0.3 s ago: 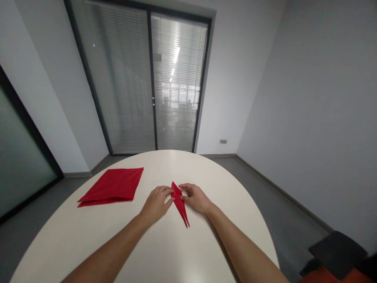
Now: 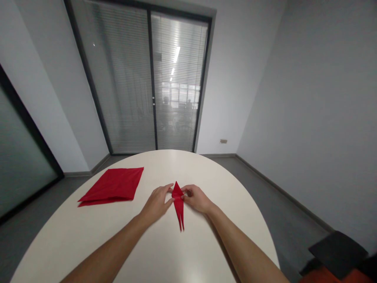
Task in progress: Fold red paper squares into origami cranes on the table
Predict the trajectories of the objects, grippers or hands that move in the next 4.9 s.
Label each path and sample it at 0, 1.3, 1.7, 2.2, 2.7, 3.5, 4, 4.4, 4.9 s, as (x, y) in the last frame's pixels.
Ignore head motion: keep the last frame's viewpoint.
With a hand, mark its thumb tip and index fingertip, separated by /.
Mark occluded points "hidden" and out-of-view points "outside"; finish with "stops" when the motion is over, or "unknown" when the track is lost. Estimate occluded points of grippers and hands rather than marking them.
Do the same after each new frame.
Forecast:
red origami crane: (178, 199) (179, 194) (179, 190) (177, 191) (177, 190) (177, 189) (177, 187) (176, 183) (177, 182)
left hand: (172, 198)/(174, 185) (176, 195)/(174, 183) (175, 192)/(173, 182) (173, 194)/(174, 191) (173, 192)/(175, 190) stops
right hand: (183, 198)/(177, 195) (180, 190)/(179, 187) (179, 193)/(179, 184) (179, 193)/(178, 190) (180, 191)/(182, 184) (180, 190)/(184, 186) (179, 189)/(178, 180) (178, 189)/(177, 181) (180, 187)/(177, 186)

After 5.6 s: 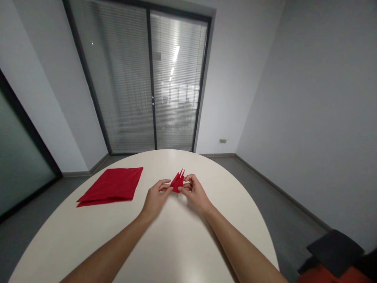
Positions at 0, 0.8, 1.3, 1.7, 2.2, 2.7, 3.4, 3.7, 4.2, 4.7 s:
red origami crane: (177, 183) (176, 190) (177, 190) (176, 186) (177, 186) (176, 188) (176, 188) (176, 188) (177, 190) (179, 193)
left hand: (173, 187)/(171, 182) (173, 191)/(174, 191) (172, 192)/(173, 191) (174, 190)/(172, 187) (173, 190)/(171, 187) (173, 189)/(173, 189) (174, 191)/(176, 186) (174, 189)/(176, 189) (175, 189)/(174, 188) (176, 193)/(177, 190)
right hand: (178, 188)/(185, 182) (181, 186)/(181, 184) (182, 184)/(181, 185) (177, 194)/(181, 185) (180, 190)/(180, 187) (181, 191)/(177, 190) (179, 191)/(175, 187) (179, 190)/(175, 189) (178, 189)/(176, 191) (181, 185)/(178, 184)

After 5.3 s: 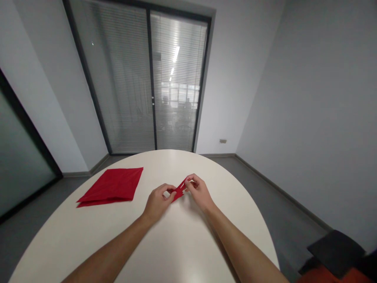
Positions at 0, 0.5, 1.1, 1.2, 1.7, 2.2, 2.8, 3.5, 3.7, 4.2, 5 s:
left hand: (174, 192)/(177, 190) (174, 191)/(176, 189) (174, 192)/(176, 190) (174, 192)/(176, 190) (176, 194)/(180, 187) (177, 193)/(179, 188) (174, 195)/(175, 186) (177, 194)/(175, 185) (176, 193)/(174, 185) (173, 187)/(169, 182) (173, 191)/(170, 189)
right hand: (184, 180)/(185, 183) (186, 181)/(186, 184) (183, 183)/(181, 184) (183, 183)/(182, 185) (184, 183)/(182, 183) (184, 183)/(183, 183) (187, 179)/(190, 176) (182, 185)/(183, 182) (182, 185)/(182, 181) (178, 194)/(178, 185) (179, 192)/(182, 185)

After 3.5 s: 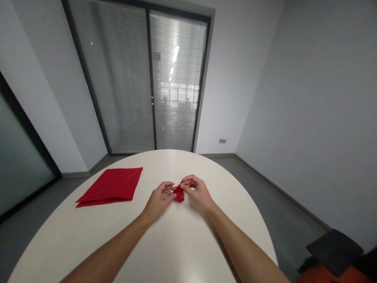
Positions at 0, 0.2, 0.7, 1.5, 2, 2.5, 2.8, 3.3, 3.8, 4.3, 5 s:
red origami crane: (178, 194) (177, 193) (175, 187) (175, 186) (175, 187) (176, 190) (175, 189) (175, 190) (177, 188) (174, 188) (173, 187)
left hand: (176, 194)/(174, 185) (175, 193)/(173, 185) (172, 187)/(168, 182) (173, 191)/(169, 189) (172, 190)/(170, 190) (174, 189)/(173, 188) (174, 189)/(174, 184) (174, 190)/(173, 188) (173, 190)/(172, 184) (172, 189)/(168, 182) (172, 191)/(168, 181)
right hand: (181, 185)/(182, 182) (181, 185)/(181, 181) (178, 194)/(177, 185) (178, 192)/(181, 185) (180, 188)/(176, 189) (178, 191)/(180, 185) (178, 191)/(177, 187) (179, 190)/(179, 190) (180, 185)/(178, 185) (177, 195)/(178, 182) (176, 192)/(179, 179)

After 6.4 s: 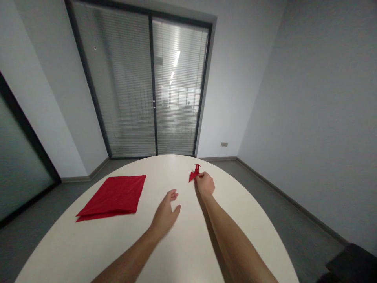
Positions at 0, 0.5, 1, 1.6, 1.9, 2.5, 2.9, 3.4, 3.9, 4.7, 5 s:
red origami crane: (195, 174) (195, 173) (202, 179) stops
red paper square: (115, 194) (115, 194) (115, 194) (115, 196) (114, 193) (167, 227) (177, 218) (185, 216) (187, 217) (183, 213) (180, 210)
left hand: (179, 205)/(176, 191) (179, 205)/(177, 191) (174, 206)/(174, 193) (142, 199)/(138, 201) (136, 196)/(135, 197) (198, 230)/(193, 223) (181, 215)/(180, 204) (188, 225)/(186, 208) (186, 221)/(183, 203) (182, 218)/(183, 204) (178, 215)/(178, 201)
right hand: (199, 177)/(199, 178) (196, 177)/(198, 178) (203, 195)/(203, 192) (205, 202)/(204, 194) (205, 202)/(204, 194) (205, 202)/(204, 194) (190, 210)/(184, 204) (191, 214)/(190, 203) (194, 212)/(195, 198) (187, 220)/(188, 201) (187, 219)/(189, 201)

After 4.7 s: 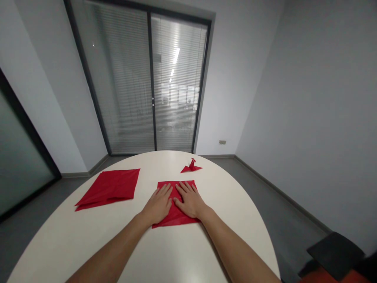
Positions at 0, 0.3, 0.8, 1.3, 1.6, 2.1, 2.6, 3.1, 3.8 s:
red paper square: (176, 201) (173, 198) (174, 197) (173, 197) (173, 195) (171, 194) (171, 193) (172, 189) (172, 197)
left hand: (170, 199)/(172, 188) (167, 196)/(168, 185) (175, 207)/(174, 191) (167, 207)/(170, 194) (166, 217)/(170, 198) (166, 211)/(169, 199) (159, 211)/(164, 203) (160, 190)/(160, 186) (168, 206)/(171, 191)
right hand: (174, 199)/(176, 185) (174, 198)/(177, 185) (173, 199)/(177, 186) (179, 204)/(179, 188) (179, 210)/(179, 191) (182, 222)/(178, 192) (188, 204)/(182, 200) (189, 190)/(185, 188) (178, 198)/(177, 184)

